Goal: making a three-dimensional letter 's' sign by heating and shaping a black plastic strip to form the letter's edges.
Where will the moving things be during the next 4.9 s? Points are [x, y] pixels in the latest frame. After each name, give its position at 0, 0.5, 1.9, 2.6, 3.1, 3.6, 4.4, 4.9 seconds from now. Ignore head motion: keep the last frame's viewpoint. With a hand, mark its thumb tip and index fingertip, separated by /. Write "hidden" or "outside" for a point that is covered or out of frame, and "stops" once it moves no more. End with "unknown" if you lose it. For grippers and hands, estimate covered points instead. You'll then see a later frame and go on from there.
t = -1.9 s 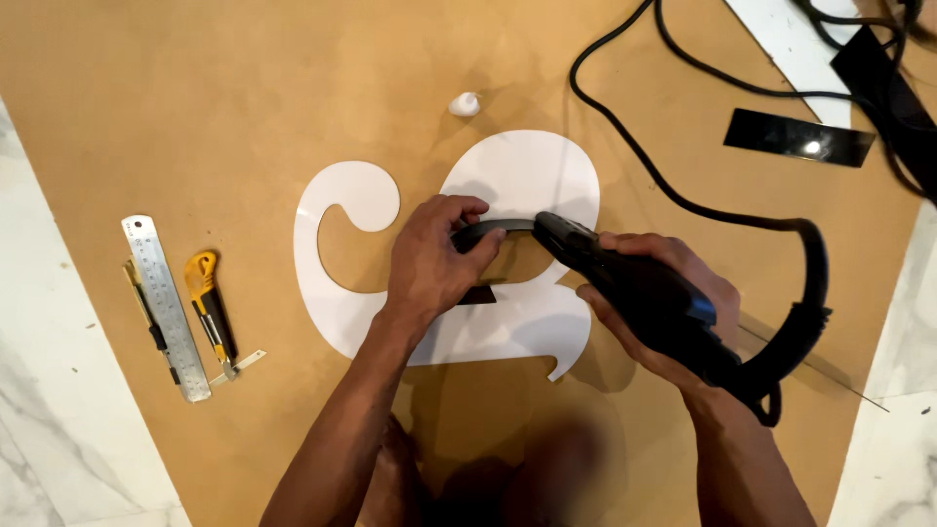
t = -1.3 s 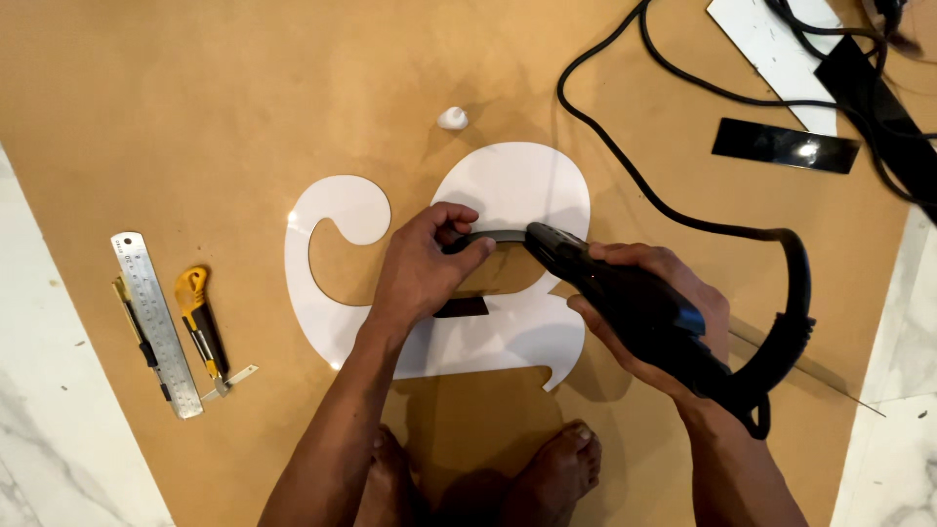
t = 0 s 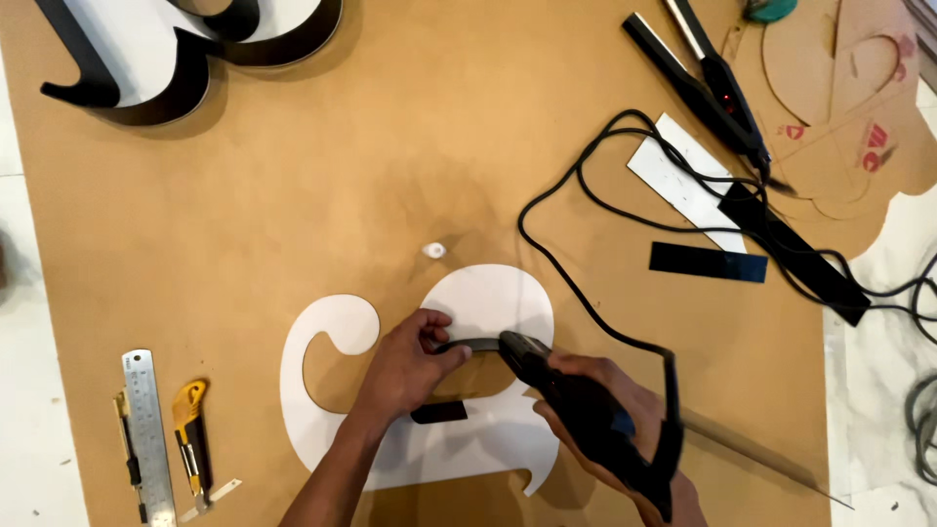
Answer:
left hand: [467, 350]/[451, 327] [466, 350]/[451, 326] [488, 353]/[473, 324] [486, 355]/[480, 329] [468, 357]/[463, 338] [481, 350]/[482, 348] [438, 369]/[437, 365] [438, 366]/[433, 369]

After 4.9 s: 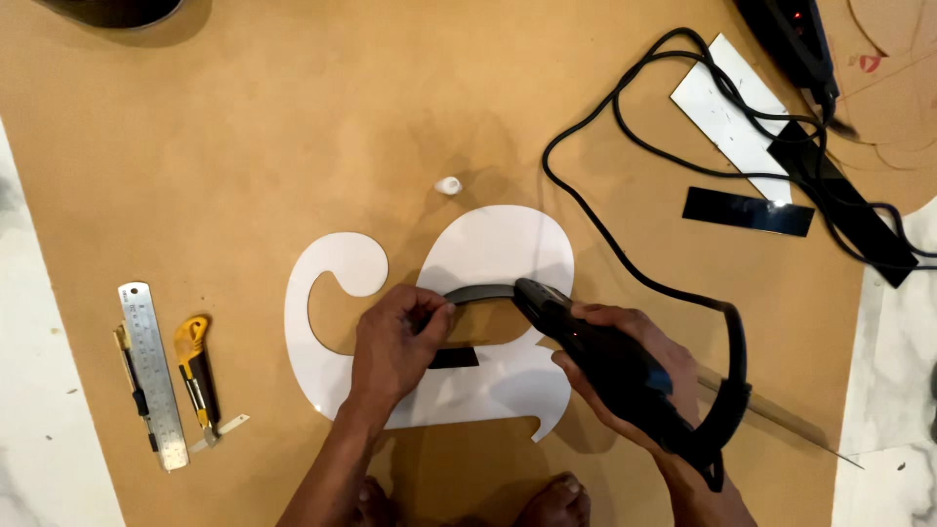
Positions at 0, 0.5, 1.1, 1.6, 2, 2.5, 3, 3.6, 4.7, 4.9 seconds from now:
black corded hair straightener: [615, 369] [621, 382] [619, 377] [611, 367] [593, 327] [594, 339] [601, 338] stops
long black plastic strip: [492, 290] [492, 289] [488, 290] [476, 291] [463, 288] [481, 286] stops
left hand: [448, 311]/[443, 314] [445, 307]/[440, 313] [423, 332]/[410, 311] [466, 395]/[411, 329] [485, 389]/[412, 342] [480, 424]/[426, 363] [465, 318]/[453, 288] [462, 316]/[456, 288] [467, 314]/[455, 285] [474, 309]/[458, 279]
right hand: [557, 363]/[585, 319] [561, 366]/[594, 328] [561, 362]/[595, 325] [551, 358]/[584, 314] [535, 331]/[556, 278] [542, 342]/[556, 286] [547, 343]/[557, 284] [549, 339]/[559, 288] [559, 342]/[561, 288] [554, 335]/[564, 288]

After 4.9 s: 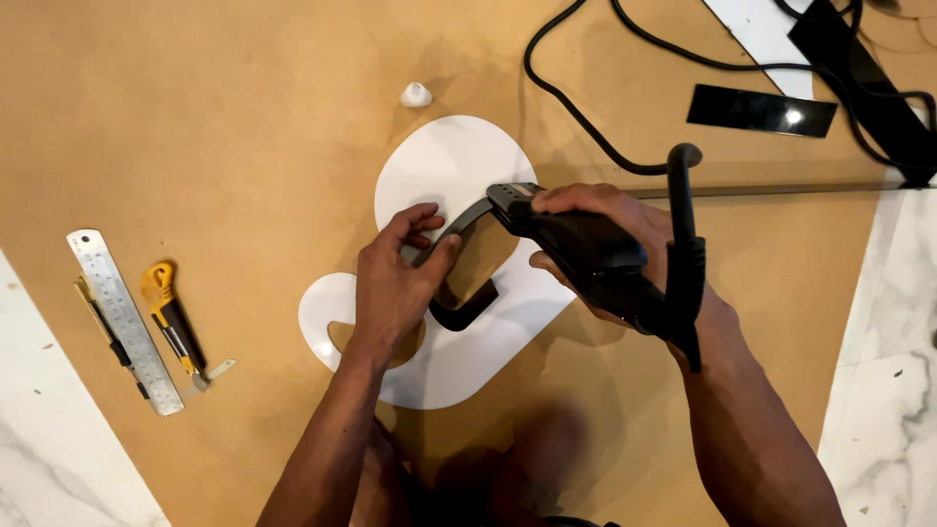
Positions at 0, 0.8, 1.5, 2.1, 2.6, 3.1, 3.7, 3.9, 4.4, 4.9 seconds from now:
black corded hair straightener: [590, 258] [588, 257] [593, 256] [593, 257] [594, 256] [599, 259] [614, 256] [606, 256] [625, 245] [630, 245]
left hand: [456, 239]/[437, 208] [456, 225]/[458, 197] [455, 245]/[436, 203] stops
right hand: [538, 259]/[546, 204] [540, 254]/[544, 199] [547, 262]/[552, 196] [534, 262]/[549, 200] [530, 262]/[540, 203] [527, 267]/[546, 205] [541, 259]/[570, 202] [536, 261]/[564, 204] [546, 251]/[570, 191] [549, 249]/[571, 194]

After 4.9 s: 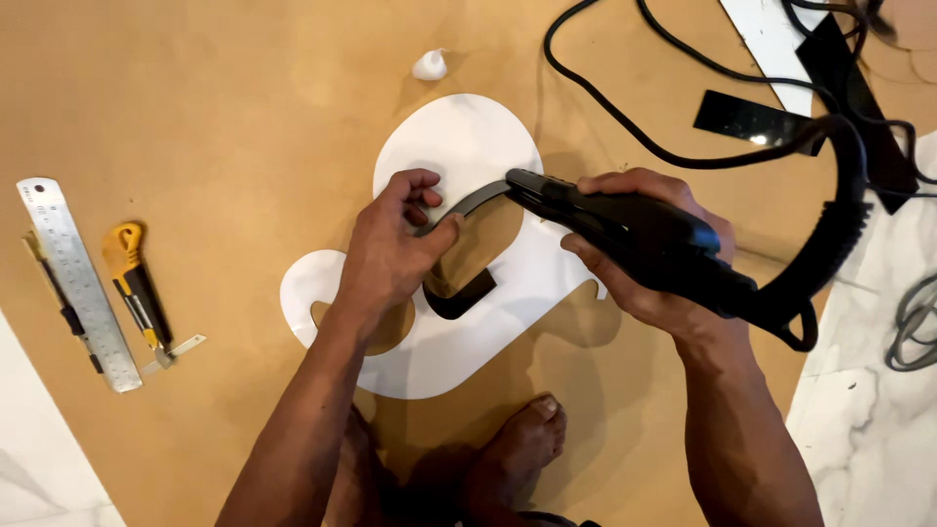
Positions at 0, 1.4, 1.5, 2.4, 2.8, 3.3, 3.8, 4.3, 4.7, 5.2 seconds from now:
black corded hair straightener: [654, 246] [632, 258] [632, 259] [642, 262] [644, 259] [650, 263] [647, 264] stops

